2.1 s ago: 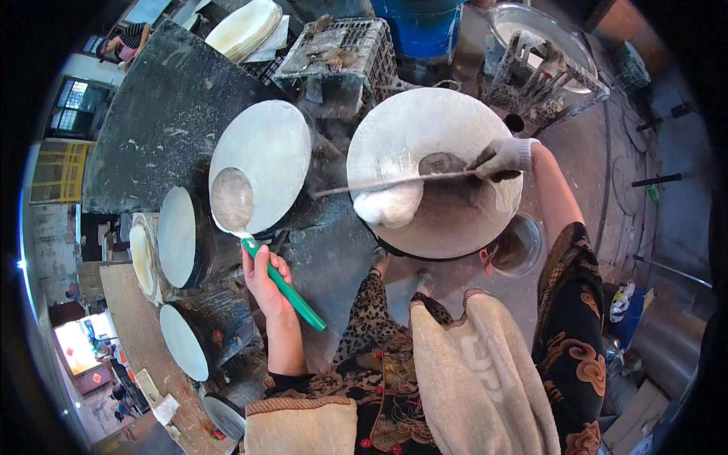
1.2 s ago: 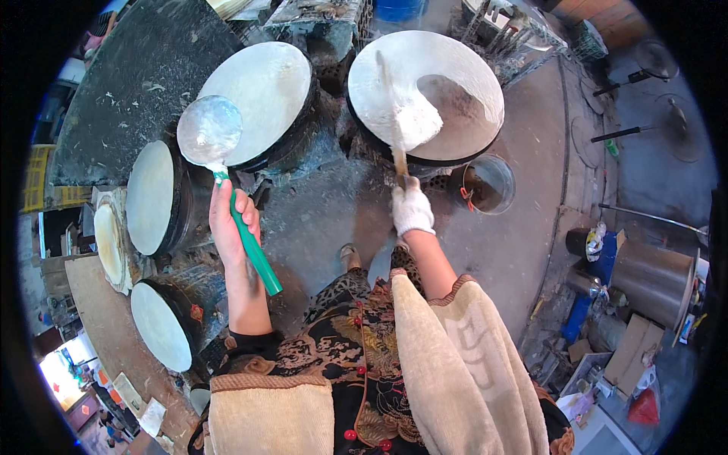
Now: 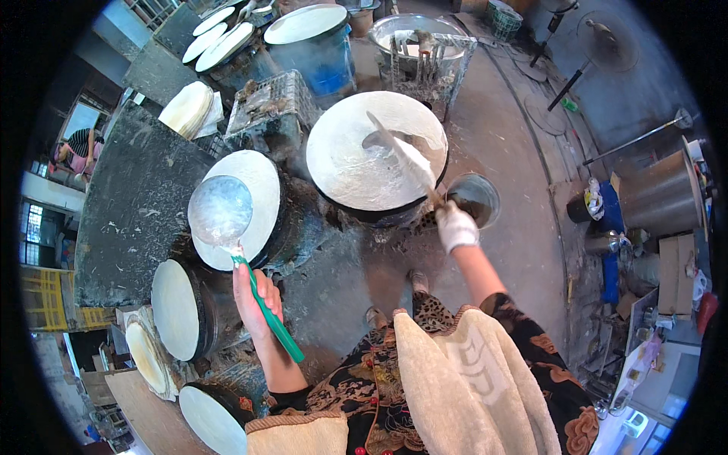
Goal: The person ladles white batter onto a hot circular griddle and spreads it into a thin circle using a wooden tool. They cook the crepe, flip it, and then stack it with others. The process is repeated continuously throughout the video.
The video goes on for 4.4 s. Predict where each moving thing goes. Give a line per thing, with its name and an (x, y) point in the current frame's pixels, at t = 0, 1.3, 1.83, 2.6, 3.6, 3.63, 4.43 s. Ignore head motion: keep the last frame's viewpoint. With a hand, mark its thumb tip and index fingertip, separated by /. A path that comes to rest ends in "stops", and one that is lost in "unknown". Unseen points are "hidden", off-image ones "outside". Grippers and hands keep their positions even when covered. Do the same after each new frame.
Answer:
metal ladle with green handle: (239, 259) (318, 237) (338, 218) (352, 173) (301, 310) (295, 318) (312, 335)
long flat wooden spreader: (407, 163) (395, 158) (429, 152) (393, 154) (274, 316) (278, 327) (300, 346)
left hand: (238, 267)/(249, 259) (315, 240)/(324, 255) (333, 214)/(337, 233) (356, 171)/(359, 176) (304, 312)/(312, 316) (299, 320)/(306, 326) (319, 335)/(314, 324)
right hand: (439, 211)/(444, 209) (404, 192)/(402, 187) (434, 171)/(432, 169) (410, 199)/(409, 194) (315, 305)/(317, 301) (315, 289)/(317, 290) (446, 147)/(438, 150)

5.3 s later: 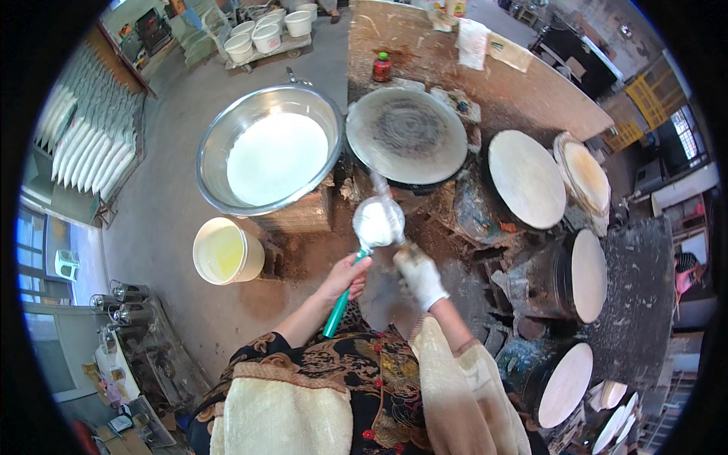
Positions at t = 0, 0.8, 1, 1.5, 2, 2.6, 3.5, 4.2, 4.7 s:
metal ladle with green handle: (363, 254) (299, 248) (321, 259) (318, 286) (332, 321) (320, 341) (318, 298) (258, 203) (276, 188)
long flat wooden spreader: (392, 222) (428, 156) (436, 127) (419, 144) (316, 330) (309, 350) (285, 301) (304, 185) (302, 185)
left hand: (368, 259)/(368, 260) (299, 250)/(304, 248) (322, 262)/(327, 260) (319, 285)/(324, 281) (342, 326)/(345, 331) (330, 345)/(334, 351) (332, 299)/(330, 302) (261, 203)/(262, 207) (279, 186)/(281, 191)
right hand: (397, 259)/(401, 248) (438, 167)/(444, 173) (441, 139)/(446, 146) (430, 161)/(431, 168) (367, 273)/(370, 275) (407, 207)/(406, 209) (358, 304)/(347, 297) (326, 182)/(330, 181) (323, 191)/(326, 194)

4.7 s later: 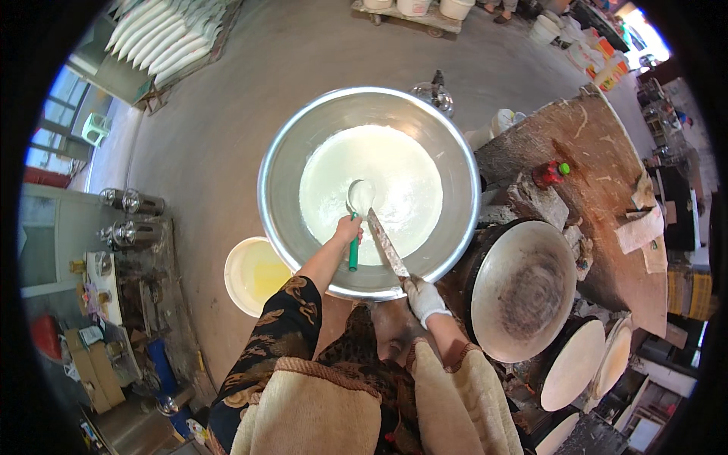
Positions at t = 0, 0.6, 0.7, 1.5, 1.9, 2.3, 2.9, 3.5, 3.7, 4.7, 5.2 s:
metal ladle with green handle: (355, 216) outside hidden (303, 127) (343, 194) (365, 201) (469, 273) (484, 300) (509, 319) (541, 267) (526, 237)
long flat wooden spreader: (389, 250) (504, 157) (555, 156) (496, 240) (443, 249) (465, 249) (508, 343) (575, 330) (601, 304) (531, 326) (537, 313)
left hand: (360, 217)/(359, 223) outside outside (319, 141)/(325, 130) (345, 184)/(338, 198) (371, 199)/(372, 205) (465, 270)/(476, 278) (482, 300)/(482, 305) (508, 317)/(507, 324) (527, 262)/(546, 261) (511, 236)/(531, 232)
right hand: (409, 280)/(409, 275) (519, 242)/(493, 228) (565, 249)/(535, 228) (519, 297)/(504, 297) (473, 301)/(466, 294) (485, 325)/(499, 309) (445, 341)/(453, 338) (520, 331)/(523, 327) (557, 326)/(552, 322) (500, 367)/(504, 359) (503, 349)/(505, 341)

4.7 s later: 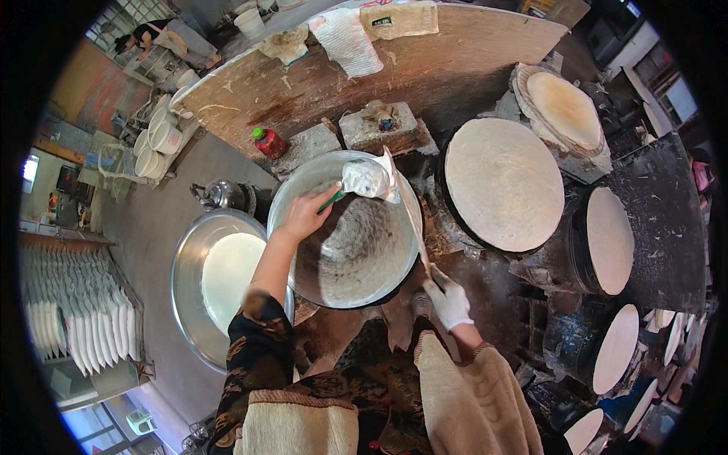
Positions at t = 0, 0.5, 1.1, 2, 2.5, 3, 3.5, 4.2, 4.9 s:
metal ladle with green handle: (342, 191) (306, 197) (282, 222) (282, 274) (297, 299) (334, 323) (294, 327) (268, 366) (270, 354)
long flat wooden spreader: (412, 222) (397, 211) (334, 223) (331, 233) (338, 227) (325, 194) (335, 217) (343, 225) (336, 292)
left hand: (330, 205)/(337, 184) (298, 212)/(300, 192) (280, 244)/(274, 224) (292, 291)/(275, 277) (310, 312)/(290, 303) (344, 337)/(327, 326) (309, 330)/(293, 324) (269, 361)/(276, 365) (261, 354)/(267, 351)
right hand: (427, 282)/(432, 268) (404, 272)/(408, 259) (369, 267)/(373, 263) (388, 245)/(390, 244) (385, 222)/(384, 220) (376, 195)/(377, 194) (371, 200)/(377, 199) (384, 197)/(383, 194) (379, 332)/(382, 321)

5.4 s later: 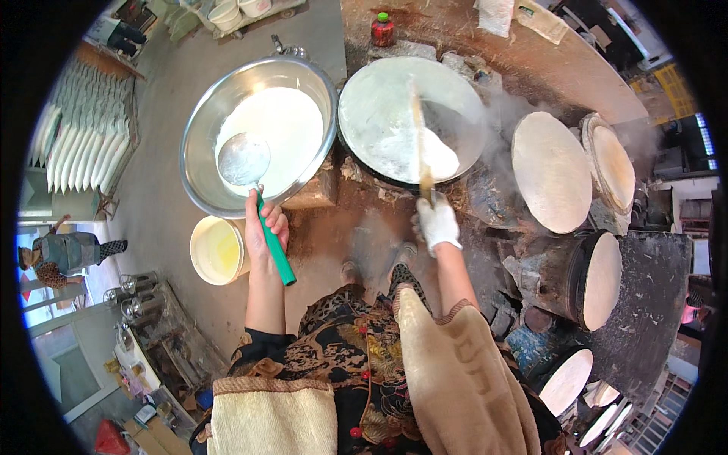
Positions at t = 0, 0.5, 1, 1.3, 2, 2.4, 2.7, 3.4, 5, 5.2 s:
metal ladle with green handle: (257, 196) (283, 173) (307, 157) (319, 152) (337, 155) (354, 168) (362, 153) (375, 130) (494, 165) (468, 189)
long flat wooden spreader: (421, 148) (430, 151) (433, 151) (455, 150) (469, 136) (452, 153) (466, 132) (427, 124) (486, 175) (462, 198)
left hand: (252, 192)/(262, 188) (277, 172)/(287, 173) (299, 162)/(314, 152) (311, 158)/(327, 151) (332, 160)/(347, 152) (349, 168)/(360, 167) (359, 149)/(364, 153) (381, 130)/(383, 134) (484, 165)/(486, 173) (464, 190)/(470, 187)
right hand: (419, 202)/(421, 201) (435, 188)/(439, 186) (451, 186)/(455, 186) (468, 184)/(472, 185) (449, 176)/(454, 169) (446, 182)/(443, 177) (459, 159)/(456, 156) (427, 176)/(423, 171) (520, 226)/(514, 224) (553, 227)/(542, 220)

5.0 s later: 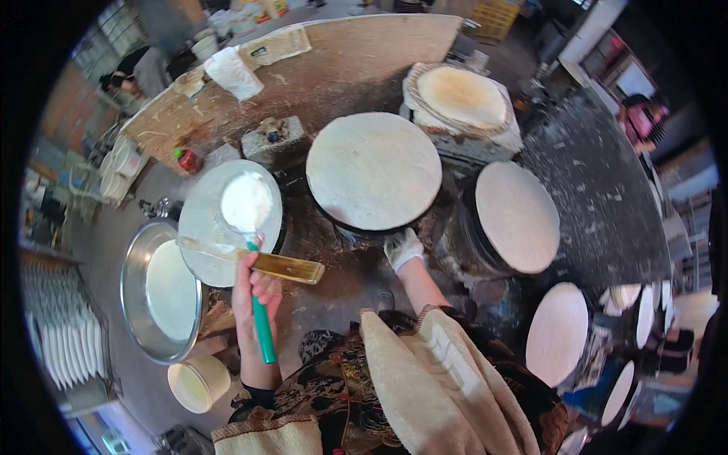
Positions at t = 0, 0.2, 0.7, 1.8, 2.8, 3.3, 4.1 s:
metal ladle with green handle: (253, 246) (269, 267) (271, 249) (302, 208) (333, 181) (368, 165) (408, 163)
long flat wooden spreader: (250, 259) (267, 278) (269, 258) (297, 217) (328, 191) (403, 163) (431, 216)
large thin round crepe: (373, 171) (373, 171) (373, 169) (440, 69) (462, 98) stops
left hand: (244, 253)/(247, 259) (266, 271)/(271, 264) (269, 253)/(270, 259) (300, 214)/(306, 204) (330, 189)/(335, 183) (363, 165)/(372, 173) (408, 167)/(407, 168)
right hand: (402, 231)/(394, 234) (437, 205)/(423, 207) (374, 243)/(371, 207) (495, 64)/(498, 70) (485, 127)/(487, 131) (403, 202)/(406, 190) (423, 257)/(420, 259)

